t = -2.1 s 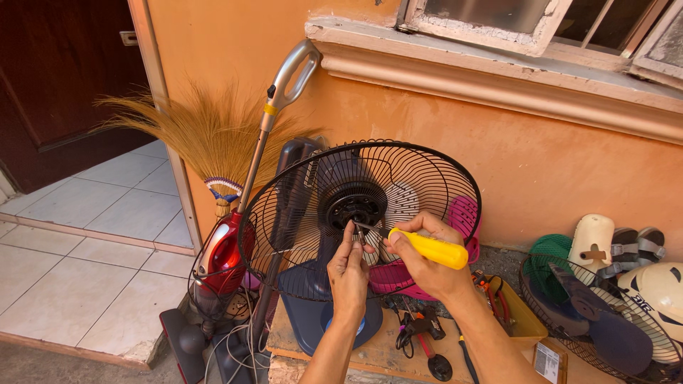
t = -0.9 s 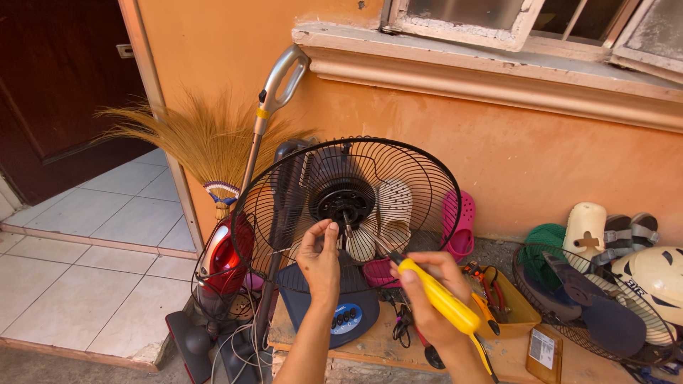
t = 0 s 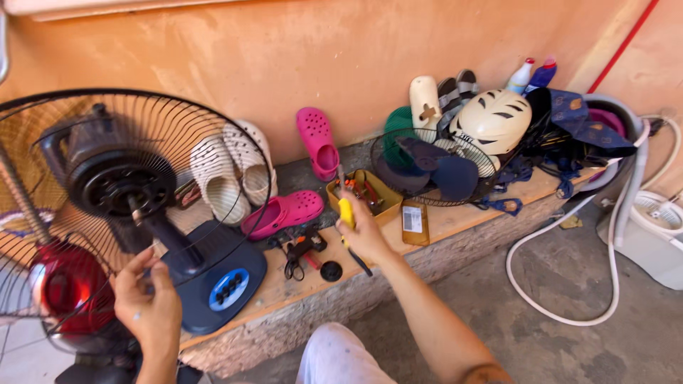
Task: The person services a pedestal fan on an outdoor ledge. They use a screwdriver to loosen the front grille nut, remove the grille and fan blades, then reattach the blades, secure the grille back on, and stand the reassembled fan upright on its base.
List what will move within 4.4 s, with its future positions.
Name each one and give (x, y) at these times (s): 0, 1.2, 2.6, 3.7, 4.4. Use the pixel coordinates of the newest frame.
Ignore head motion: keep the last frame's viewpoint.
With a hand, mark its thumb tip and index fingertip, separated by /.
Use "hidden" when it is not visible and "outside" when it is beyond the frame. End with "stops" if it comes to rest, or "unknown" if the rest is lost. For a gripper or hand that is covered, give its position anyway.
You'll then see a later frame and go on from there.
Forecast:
yellow-handled screwdriver: (346, 206) (368, 205) stops
left hand: (161, 262)/(151, 252) (135, 206)/(124, 195) (145, 206)/(140, 201) (143, 205)/(142, 193) (135, 223)/(131, 221)
right hand: (337, 222)/(343, 191) (169, 192)/(176, 199) (179, 201)/(175, 224) stops

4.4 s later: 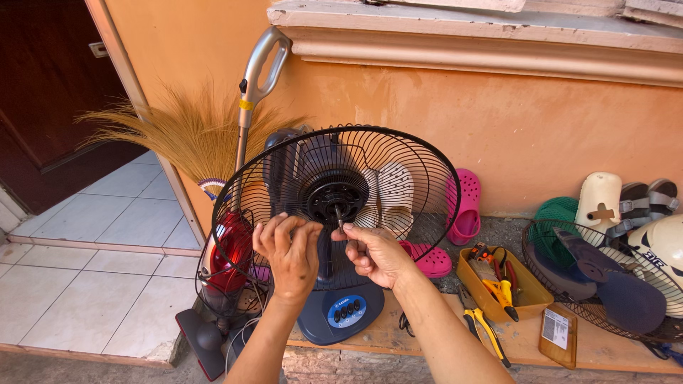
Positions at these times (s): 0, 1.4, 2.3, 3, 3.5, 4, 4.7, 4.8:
left hand: (318, 228)/(316, 225) (418, 339)/(426, 327) (422, 348)/(423, 325) (296, 228)/(298, 224) (301, 229)/(302, 223) (237, 218)/(195, 206) (231, 203)/(217, 186) (231, 203)/(223, 187)
right hand: (349, 226)/(338, 238) (438, 329)/(422, 330) (448, 351)/(446, 348) (319, 228)/(330, 239) (328, 224)/(334, 237) (345, 232)/(363, 192) (337, 219)/(352, 186) (334, 220)/(350, 187)

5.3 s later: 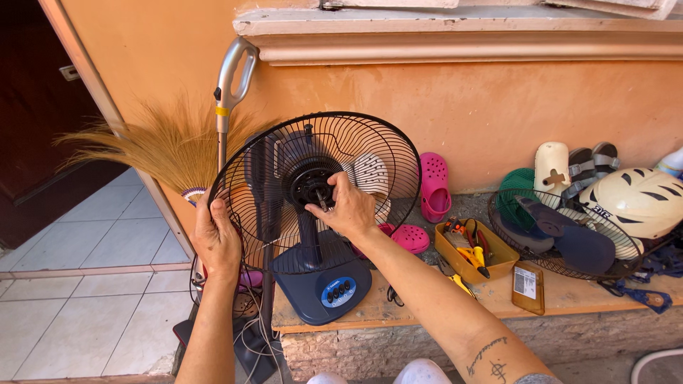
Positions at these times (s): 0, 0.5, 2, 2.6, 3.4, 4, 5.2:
right hand: (308, 208)/(334, 184) (298, 204)/(333, 199) (315, 210)/(331, 187) (333, 213)/(336, 199) (322, 210)/(326, 194) (310, 234)/(321, 223) (317, 212)/(332, 170)

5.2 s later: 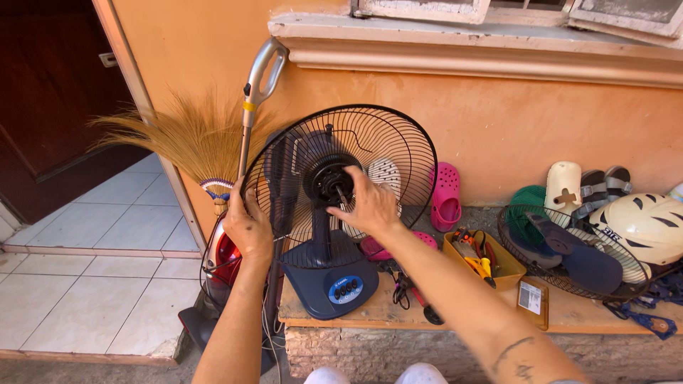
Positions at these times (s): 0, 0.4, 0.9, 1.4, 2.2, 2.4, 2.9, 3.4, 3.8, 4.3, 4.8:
left hand: (250, 189)/(241, 178) (250, 188)/(242, 178) (250, 191)/(243, 181) (247, 193)/(241, 182) (245, 193)/(239, 184) (242, 195)/(239, 186) (293, 214)/(278, 198) (289, 134)/(297, 131) (325, 157)/(331, 147) (344, 153)/(345, 142) (333, 148)/(326, 122)
right hand: (332, 210)/(350, 170) (344, 189)/(321, 192) (341, 192)/(326, 183) (341, 200)/(326, 180) (322, 202)/(341, 175) (319, 201)/(345, 184) (342, 203)/(324, 178) (333, 204)/(328, 182) (336, 205)/(338, 183) (333, 190)/(356, 189) (329, 220)/(359, 184)

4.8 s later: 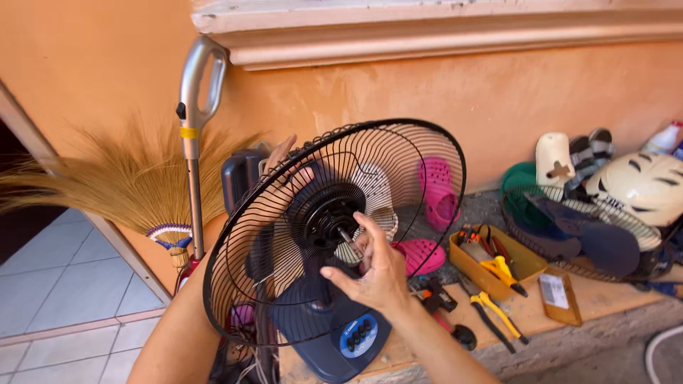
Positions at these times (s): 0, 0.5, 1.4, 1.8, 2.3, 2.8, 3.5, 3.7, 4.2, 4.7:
blue fan with black rear grille: (328, 235) (324, 234) (321, 231) (304, 229) stops
left hand: (312, 170)/(297, 136) (297, 184)/(301, 153) (299, 176)/(301, 156) (365, 240)/(333, 210) (467, 332)/(438, 288) (284, 238)/(286, 233) (299, 251)/(300, 247) (301, 251)/(302, 247) (306, 247)/(307, 241) (364, 302)/(361, 295)
right hand: (327, 266)/(357, 213) (332, 245)/(323, 220) (319, 247)/(324, 213) (434, 296)/(425, 264) (563, 321)/(482, 318) (329, 234)/(313, 248) (326, 228)/(320, 237) (327, 233)/(328, 241) (327, 229)/(327, 240) (407, 292)/(393, 300)

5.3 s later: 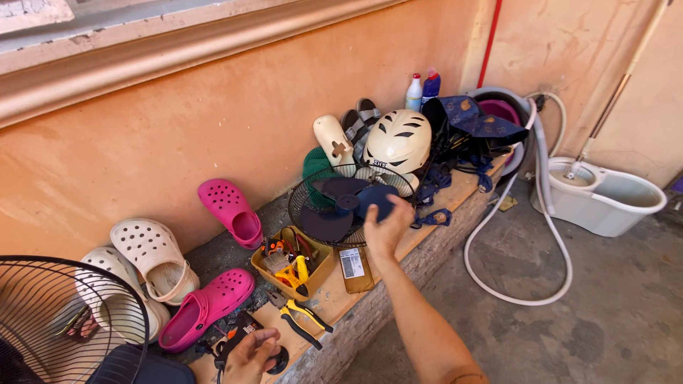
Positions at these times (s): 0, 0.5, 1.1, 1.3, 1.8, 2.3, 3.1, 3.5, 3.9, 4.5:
dark blue three-blade fan propeller: (347, 201) (340, 188) (184, 298) (135, 342) (204, 345) (175, 334) outside outside outside outside
left hand: (273, 333)/(277, 327) (264, 335)/(269, 330) outside outside outside outside outside outside outside outside
right hand: (370, 201)/(386, 198) (337, 190)/(335, 194) outside (191, 371)/(187, 356) (209, 365)/(190, 380) (193, 344)/(198, 337) outside/(122, 371) outside outside outside

